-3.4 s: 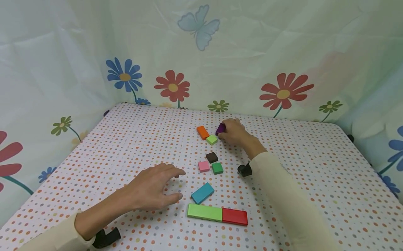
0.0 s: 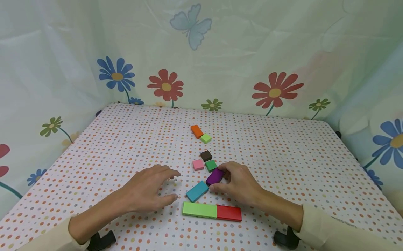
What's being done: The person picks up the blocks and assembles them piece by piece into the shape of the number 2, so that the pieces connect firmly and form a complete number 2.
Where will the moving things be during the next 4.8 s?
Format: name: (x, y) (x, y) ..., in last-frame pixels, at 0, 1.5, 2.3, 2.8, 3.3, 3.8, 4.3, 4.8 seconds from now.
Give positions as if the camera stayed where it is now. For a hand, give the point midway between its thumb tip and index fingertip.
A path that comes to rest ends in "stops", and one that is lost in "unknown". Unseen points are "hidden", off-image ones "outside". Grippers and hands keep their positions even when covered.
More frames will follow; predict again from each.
left hand: (187, 186) (202, 200) stops
right hand: (223, 179) (223, 179) (223, 180) (222, 181) (219, 164) (220, 162) (217, 166) (219, 166)

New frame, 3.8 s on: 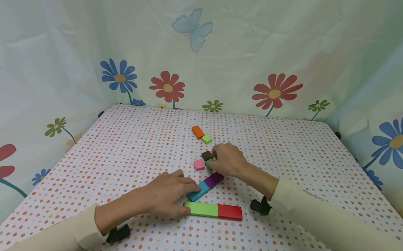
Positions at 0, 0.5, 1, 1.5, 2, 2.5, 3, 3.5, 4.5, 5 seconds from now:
dark green square block: (210, 163) (209, 162) (210, 162) (212, 160) (218, 159) (224, 160) (226, 162) (225, 165) (225, 168) (225, 168)
right hand: (221, 162) (218, 166) (219, 166) (221, 164) (227, 161) (233, 161) (234, 163) (233, 167) stops

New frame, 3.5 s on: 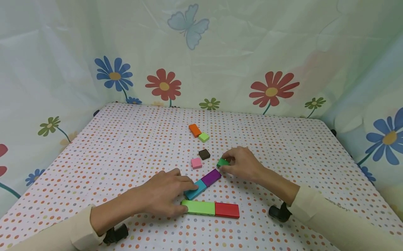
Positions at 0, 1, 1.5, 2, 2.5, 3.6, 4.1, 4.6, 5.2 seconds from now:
right hand: (230, 165) (229, 168) (229, 168) (229, 164) (226, 160) (217, 149) (213, 152) stops

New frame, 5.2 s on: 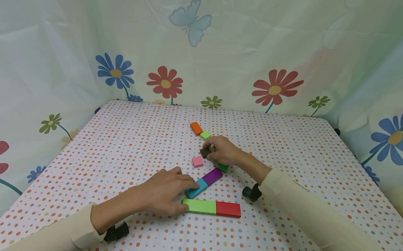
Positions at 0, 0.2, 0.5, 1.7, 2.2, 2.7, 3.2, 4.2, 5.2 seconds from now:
dark brown square block: (205, 153) (206, 152) (206, 151) (215, 150) (221, 151) (224, 152) (224, 154) (224, 157) (224, 158)
right hand: (214, 153) (214, 153) (214, 152) (223, 151) (229, 152) (233, 153) (234, 155) (234, 156) (230, 150)

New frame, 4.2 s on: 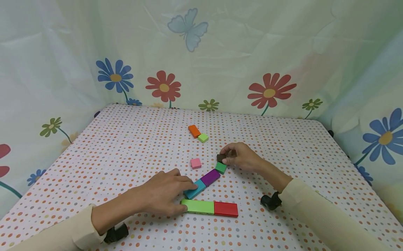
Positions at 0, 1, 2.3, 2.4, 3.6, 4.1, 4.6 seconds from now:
right hand: (231, 158) (227, 152) (213, 155) (211, 156) (204, 164) (205, 164) (208, 160)

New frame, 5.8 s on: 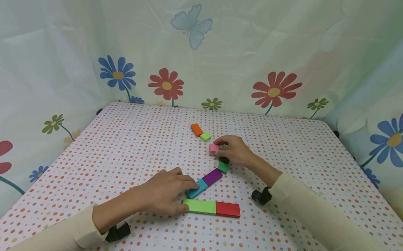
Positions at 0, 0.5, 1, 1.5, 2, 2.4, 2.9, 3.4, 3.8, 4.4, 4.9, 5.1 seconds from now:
right hand: (223, 149) (228, 145) (230, 146) (231, 147) (232, 148) (233, 148) (230, 142) (226, 137) (221, 137) (218, 133) (214, 136) (214, 136)

